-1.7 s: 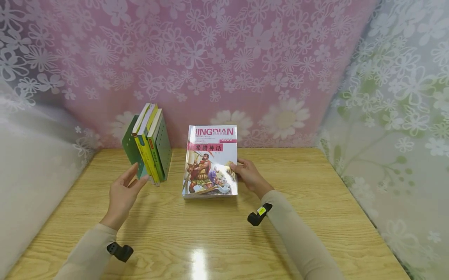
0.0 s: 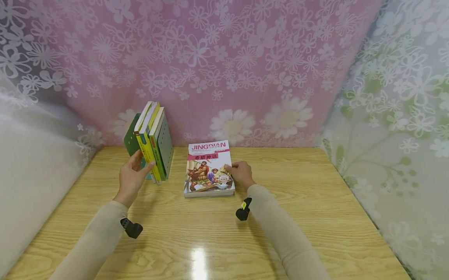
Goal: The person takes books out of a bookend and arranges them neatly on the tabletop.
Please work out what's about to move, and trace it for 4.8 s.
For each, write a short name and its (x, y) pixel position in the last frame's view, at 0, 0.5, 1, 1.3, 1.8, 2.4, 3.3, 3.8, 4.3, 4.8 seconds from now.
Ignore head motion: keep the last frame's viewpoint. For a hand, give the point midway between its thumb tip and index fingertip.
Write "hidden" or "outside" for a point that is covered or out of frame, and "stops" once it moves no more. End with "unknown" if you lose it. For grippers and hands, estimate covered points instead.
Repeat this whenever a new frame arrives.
yellow book with red-caped warrior: (143, 143) (143, 143) (143, 143) (143, 143) (143, 144) (144, 146) (142, 157) (141, 164) (139, 175) (138, 185)
left hand: (151, 154) (153, 153) (154, 152) (156, 154) (155, 155) (155, 157) (151, 169) (148, 176) (141, 182) (137, 187)

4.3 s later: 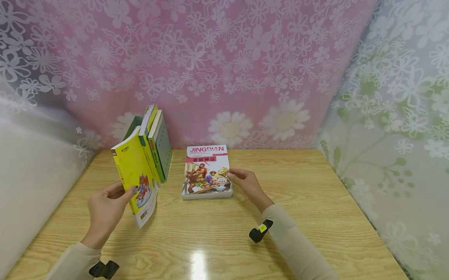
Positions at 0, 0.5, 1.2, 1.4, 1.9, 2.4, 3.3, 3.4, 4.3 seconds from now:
yellow book with red-caped warrior: (137, 177) (136, 186) (152, 185) (156, 187) (176, 192) (186, 192) (193, 184) stops
left hand: (139, 183) (135, 189) (138, 195) (144, 195) (160, 196) (172, 195) (175, 182) (175, 181) (173, 175)
right hand: (233, 172) (231, 173) (218, 178) (214, 180) (209, 182) (210, 185) (218, 186) stops

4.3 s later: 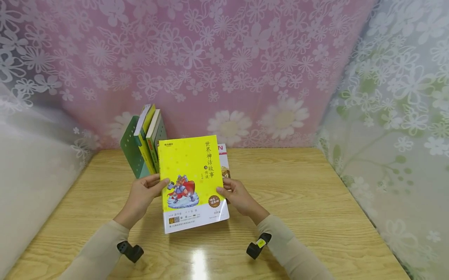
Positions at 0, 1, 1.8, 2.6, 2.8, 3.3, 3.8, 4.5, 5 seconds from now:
yellow book with red-caped warrior: (193, 184) (208, 160) (207, 164) stops
yellow book with horse cartoon: (145, 142) (145, 142) (145, 142) (145, 142) (145, 142) (144, 144) (144, 145) (142, 147) (142, 150)
left hand: (172, 175) (143, 167) (153, 159) (155, 156) (154, 156) (155, 156) (155, 157) (152, 161) (150, 165)
right hand: (219, 184) (230, 165) (228, 166) (228, 168) (229, 169) (230, 172) (230, 172) (230, 169) (232, 165)

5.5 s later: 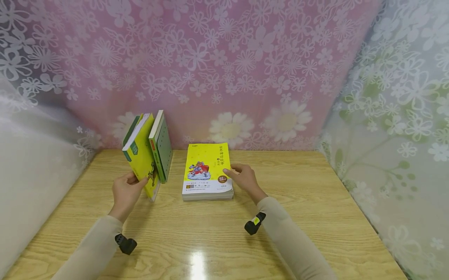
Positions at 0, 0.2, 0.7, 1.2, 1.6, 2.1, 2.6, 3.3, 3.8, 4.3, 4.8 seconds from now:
yellow book with horse cartoon: (143, 157) (142, 160) (140, 167) (136, 178) (140, 191) (143, 197) (157, 194) (186, 195) (193, 195) (197, 190) (198, 189)
left hand: (150, 174) (150, 177) (146, 183) (139, 188) (140, 194) (139, 200) (141, 200) (164, 193) (177, 190) (180, 184) (179, 183)
right hand: (232, 167) (232, 167) (232, 165) (226, 169) (222, 173) (221, 175) (221, 176) (221, 184) (221, 190) (222, 187) (223, 186)

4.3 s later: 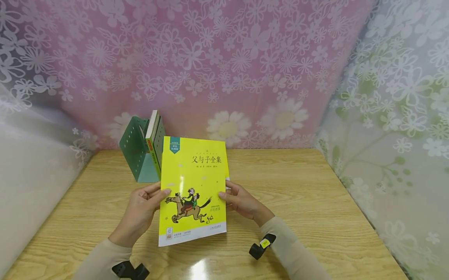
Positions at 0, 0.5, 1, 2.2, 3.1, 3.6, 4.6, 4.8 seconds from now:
yellow book with horse cartoon: (194, 190) (195, 188) (198, 184) (204, 160) (205, 164) stops
left hand: (176, 184) (176, 182) (171, 180) (149, 169) (152, 156) (156, 156) (161, 154) (161, 154)
right hand: (220, 187) (220, 185) (222, 180) (228, 160) (229, 161) (229, 163) (229, 165) (228, 167)

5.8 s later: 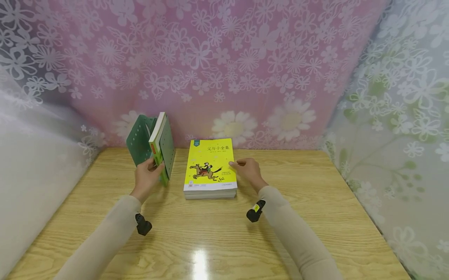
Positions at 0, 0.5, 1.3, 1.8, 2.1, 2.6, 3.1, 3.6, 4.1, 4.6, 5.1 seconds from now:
green illustrated book: (159, 149) (157, 156) (151, 169) (148, 177) (149, 177) (158, 177) (177, 178) (191, 180) (199, 180) (206, 177) (208, 162)
left hand: (166, 159) (163, 167) (156, 178) (148, 182) (149, 184) (153, 185) (169, 184) (180, 184) (184, 178) (191, 170) (183, 164)
right hand: (238, 162) (241, 162) (237, 165) (234, 167) (230, 170) (222, 172) (217, 172) (219, 176) (224, 182) (229, 180) (230, 170)

